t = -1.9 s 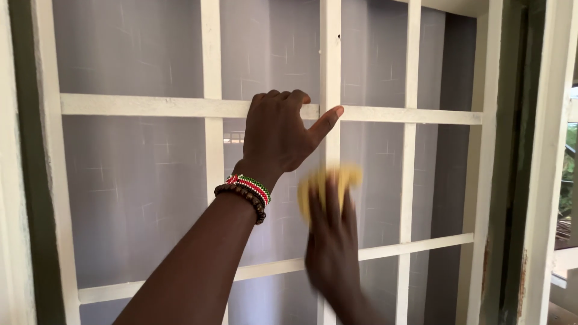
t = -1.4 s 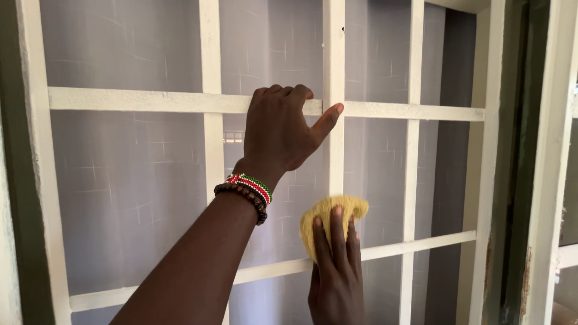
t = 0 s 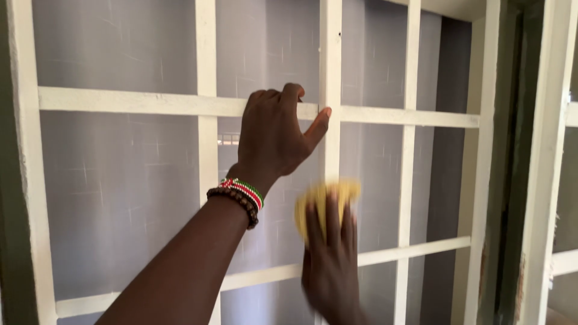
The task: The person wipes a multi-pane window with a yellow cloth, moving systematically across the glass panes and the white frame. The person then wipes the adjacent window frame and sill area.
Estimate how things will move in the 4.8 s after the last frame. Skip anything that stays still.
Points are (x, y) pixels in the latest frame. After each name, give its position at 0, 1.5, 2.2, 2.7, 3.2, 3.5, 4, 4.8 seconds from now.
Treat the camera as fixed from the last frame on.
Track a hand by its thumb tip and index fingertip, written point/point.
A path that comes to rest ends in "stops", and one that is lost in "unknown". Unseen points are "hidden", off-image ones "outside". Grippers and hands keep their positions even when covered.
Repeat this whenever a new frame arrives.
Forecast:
yellow cloth: (325, 206) (206, 149) (215, 110) (179, 135) (254, 103) (186, 107) (165, 117) (159, 213)
left hand: (329, 114)/(300, 99) (209, 66)/(197, 99) (193, 58)/(186, 96) (188, 58)/(181, 90) (190, 78)/(172, 77) (87, 33)/(114, 43) (76, 34)/(117, 39) (109, 118)/(128, 59)
right hand: (307, 236)/(306, 203) (178, 180)/(156, 173) (191, 126)/(185, 74) (198, 151)/(188, 118) (267, 119)/(263, 91) (155, 123)/(139, 91) (107, 126)/(97, 107) (177, 228)/(155, 192)

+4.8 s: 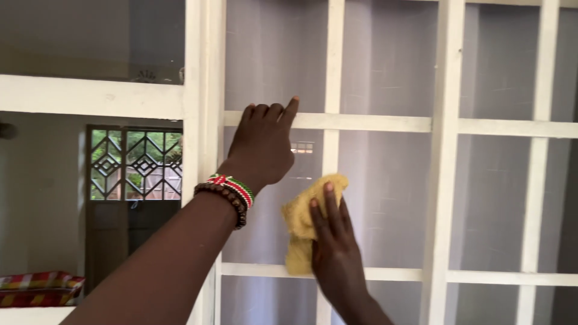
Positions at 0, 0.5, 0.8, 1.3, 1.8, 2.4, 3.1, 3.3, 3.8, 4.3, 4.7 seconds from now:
yellow cloth: (312, 217) (319, 220) (322, 161) (313, 234) (329, 260) (346, 292) (264, 288) (291, 305) (296, 316) stops
left hand: (280, 143)/(295, 100) (282, 142)/(295, 100) (287, 148)/(296, 102) (283, 147)/(294, 98) (325, 251)/(318, 226) (334, 288)/(325, 269) (278, 286)/(283, 283) (348, 294)/(337, 298) (342, 293)/(335, 293) (347, 297)/(326, 296) (334, 290)/(328, 292)
right hand: (322, 231)/(312, 201) (321, 249)/(312, 204) (319, 169)/(320, 132) (326, 256)/(311, 219) (317, 277)/(321, 260) (365, 287)/(346, 303) (364, 289)/(359, 303) (350, 296)/(351, 301) (360, 296)/(352, 309) (348, 306)/(347, 303) (343, 307)/(348, 308)

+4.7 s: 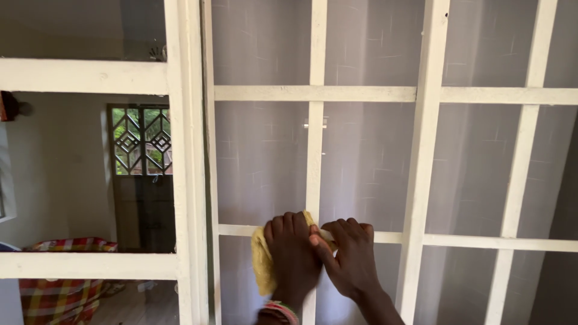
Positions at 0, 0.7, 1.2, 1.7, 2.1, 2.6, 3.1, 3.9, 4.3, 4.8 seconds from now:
yellow cloth: (278, 249) (276, 244) (324, 218) (348, 229) (352, 232) (331, 231) (332, 226) (389, 171) (391, 208) (394, 182)
left hand: (311, 227)/(305, 229) (293, 219)/(295, 206) (291, 182)/(293, 197) (302, 164)/(291, 197) (300, 164)/(310, 214) (307, 166)/(288, 203) (303, 166)/(283, 198) (302, 166)/(285, 202) (301, 170)/(286, 208) (302, 174)/(294, 204)
right hand: (313, 237)/(320, 241) (307, 234)/(314, 231) (287, 242)/(311, 210) (335, 232)/(334, 227) (344, 231)/(346, 234) (325, 236)/(321, 228) (335, 228)/(325, 210) (400, 194)/(410, 156) (398, 233)/(394, 204) (410, 214)/(397, 171)

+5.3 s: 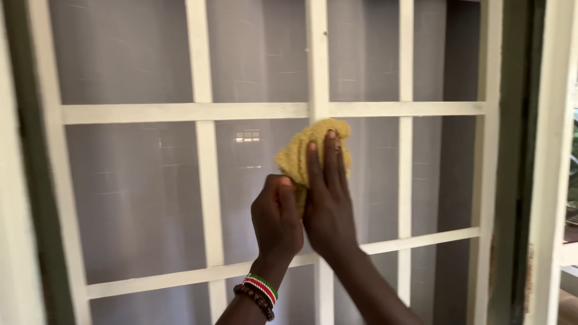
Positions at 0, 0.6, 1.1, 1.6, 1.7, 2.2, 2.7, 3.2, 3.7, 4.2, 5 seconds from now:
yellow cloth: (312, 153) (325, 105) (359, 100) (411, 99) (439, 95) (482, 91) (481, 82) (493, 110) (494, 137) (469, 89) (414, 107)
left hand: (284, 180)/(292, 195) (297, 177)/(311, 203) (302, 161)/(310, 167) (396, 102)/(395, 91) (398, 108)/(399, 87) (410, 113)/(404, 84) (464, 120)/(469, 82) (461, 121)/(465, 89) (459, 118)/(467, 91) (443, 109)/(463, 75) (382, 129)/(394, 72)
right hand: (309, 177)/(311, 144) (329, 129)/(334, 94) (360, 114)/(357, 88) (405, 113)/(398, 96) (437, 109)/(433, 91) (481, 102)/(480, 76) (480, 100)/(485, 68) (476, 141)/(485, 110) (488, 167)/(485, 122) (451, 109)/(457, 77) (413, 118)/(416, 85)

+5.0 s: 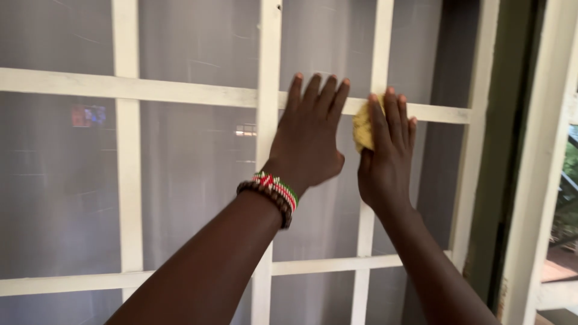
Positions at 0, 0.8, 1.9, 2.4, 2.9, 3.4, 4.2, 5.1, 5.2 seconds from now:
yellow cloth: (370, 126) (371, 186) (369, 210) (377, 249) (386, 249) (429, 235) (374, 257) (357, 279) (389, 275)
left hand: (332, 149)/(345, 82) (333, 136)/(328, 92) (350, 200)/(345, 158) (330, 232)/(325, 237) (336, 233)/(324, 251) (338, 237)/(325, 258) (342, 233)/(326, 256) (352, 236)/(331, 256) (348, 236)/(328, 260)
right hand: (369, 139)/(373, 101) (374, 209)/(371, 169) (377, 245)/(356, 205) (370, 268)/(368, 228) (386, 266)/(381, 232) (431, 255)/(428, 230) (374, 276)/(371, 246) (367, 291)/(361, 270) (385, 277)/(382, 261)

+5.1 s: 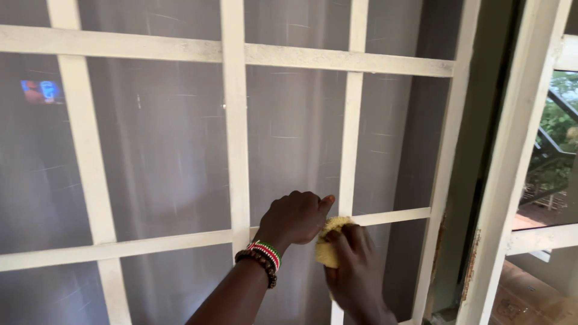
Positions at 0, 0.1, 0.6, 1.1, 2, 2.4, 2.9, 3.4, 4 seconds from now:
yellow cloth: (334, 240) (366, 235) (408, 225) (402, 222) (397, 228) (359, 239) (249, 201) (253, 296) (260, 300)
left hand: (329, 200)/(309, 220) (325, 200)/(306, 224) (316, 213)/(312, 221) (332, 201)/(311, 227) (316, 222)/(316, 224) (266, 231)/(241, 191) (230, 203)/(237, 175) (245, 207)/(230, 177) outside/(233, 280)
right hand: (344, 251)/(338, 232) (362, 237)/(359, 222) (411, 232)/(409, 214) (401, 230)/(398, 211) (395, 248)/(394, 214) (331, 267)/(339, 223) (236, 248)/(230, 199) outside/(227, 304) outside/(252, 301)

